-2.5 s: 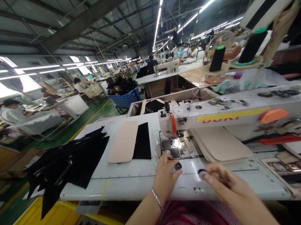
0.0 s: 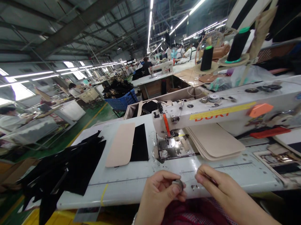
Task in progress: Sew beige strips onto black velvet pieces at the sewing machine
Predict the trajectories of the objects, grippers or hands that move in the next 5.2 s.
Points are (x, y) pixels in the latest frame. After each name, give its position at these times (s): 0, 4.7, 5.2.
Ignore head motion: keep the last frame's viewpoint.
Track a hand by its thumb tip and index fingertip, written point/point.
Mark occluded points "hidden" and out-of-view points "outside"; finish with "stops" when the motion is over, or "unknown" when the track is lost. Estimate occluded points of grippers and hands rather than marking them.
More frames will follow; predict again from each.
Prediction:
left hand: (181, 186)/(179, 180) (163, 143)/(165, 144) (163, 144)/(166, 146)

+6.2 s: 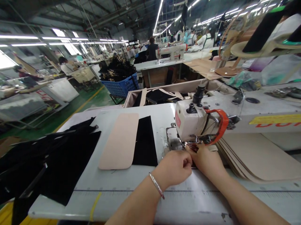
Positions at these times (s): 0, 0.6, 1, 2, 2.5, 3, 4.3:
beige rounded panel: (120, 141) (120, 141) (120, 141) (120, 141) (120, 141) (124, 145) (201, 202)
left hand: (188, 165)/(192, 167) (187, 160)/(188, 166) (184, 153)/(185, 160) (172, 139)/(173, 141) (142, 158)/(142, 144) (124, 147)/(117, 143) (185, 182)/(191, 169)
right hand: (190, 150)/(191, 151) (192, 157)/(188, 149) (193, 156)/(191, 154) (193, 161)/(184, 150) unknown

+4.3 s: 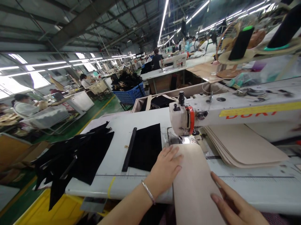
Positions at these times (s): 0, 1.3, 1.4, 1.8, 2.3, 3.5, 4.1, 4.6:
beige rounded panel: (194, 184) (196, 182) (196, 182) (195, 181) (205, 186) (206, 190) (207, 192) (198, 163)
black velvet piece with zipper: (144, 147) (144, 147) (144, 147) (152, 157) (177, 178) (178, 172) (179, 173) (171, 161)
left hand: (180, 168)/(185, 158) (170, 138)/(172, 136) (164, 133)/(166, 129) (156, 132)/(155, 131) (178, 145)/(178, 144) (181, 149)/(183, 147) (181, 148)/(184, 148) (196, 213)/(195, 184)
right hand: (215, 196)/(214, 177) (192, 159)/(185, 148) (192, 159)/(185, 148) (191, 158)/(185, 147) (192, 158)/(186, 147) (189, 160)/(185, 146) (190, 161)/(186, 148) (206, 201)/(196, 180)

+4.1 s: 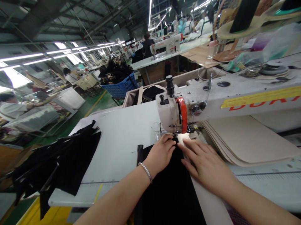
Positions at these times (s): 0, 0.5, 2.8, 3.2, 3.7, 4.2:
beige rounded panel: (205, 197) (194, 163) (194, 161) (193, 157) (193, 159) (191, 154)
black velvet piece with zipper: (169, 187) (162, 166) (165, 173) (160, 154) (160, 153) (159, 147)
left hand: (175, 147)/(178, 145) outside/(191, 189) (178, 157)/(182, 147) (182, 199)/(192, 193) (181, 197)/(192, 198) (179, 189)/(188, 188)
right hand: (185, 161)/(180, 146) (204, 208)/(192, 184) unknown

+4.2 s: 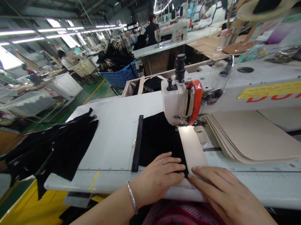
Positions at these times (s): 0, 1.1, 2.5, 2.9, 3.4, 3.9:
beige rounded panel: (192, 148) (185, 132) (183, 130) (186, 129) (160, 139) (150, 143)
black velvet piece with zipper: (159, 139) (154, 116) (151, 111) (151, 111) (136, 131) (126, 176)
left hand: (177, 181)/(186, 180) (171, 139)/(177, 140) (169, 131)/(175, 132) (169, 131)/(174, 130) (133, 149)/(143, 145) (109, 155)/(114, 152)
right hand: (207, 192)/(190, 179) (187, 151)/(181, 141) (183, 141)/(180, 132) (184, 141)/(181, 134) (178, 154)/(172, 147) (145, 200)/(144, 164)

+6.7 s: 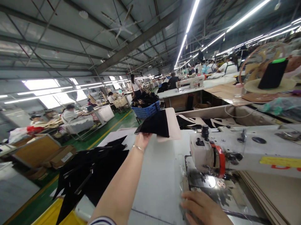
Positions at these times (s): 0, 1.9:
beige rounded panel: (280, 197) outside
right hand: (193, 215)/(184, 208) outside/(253, 222)

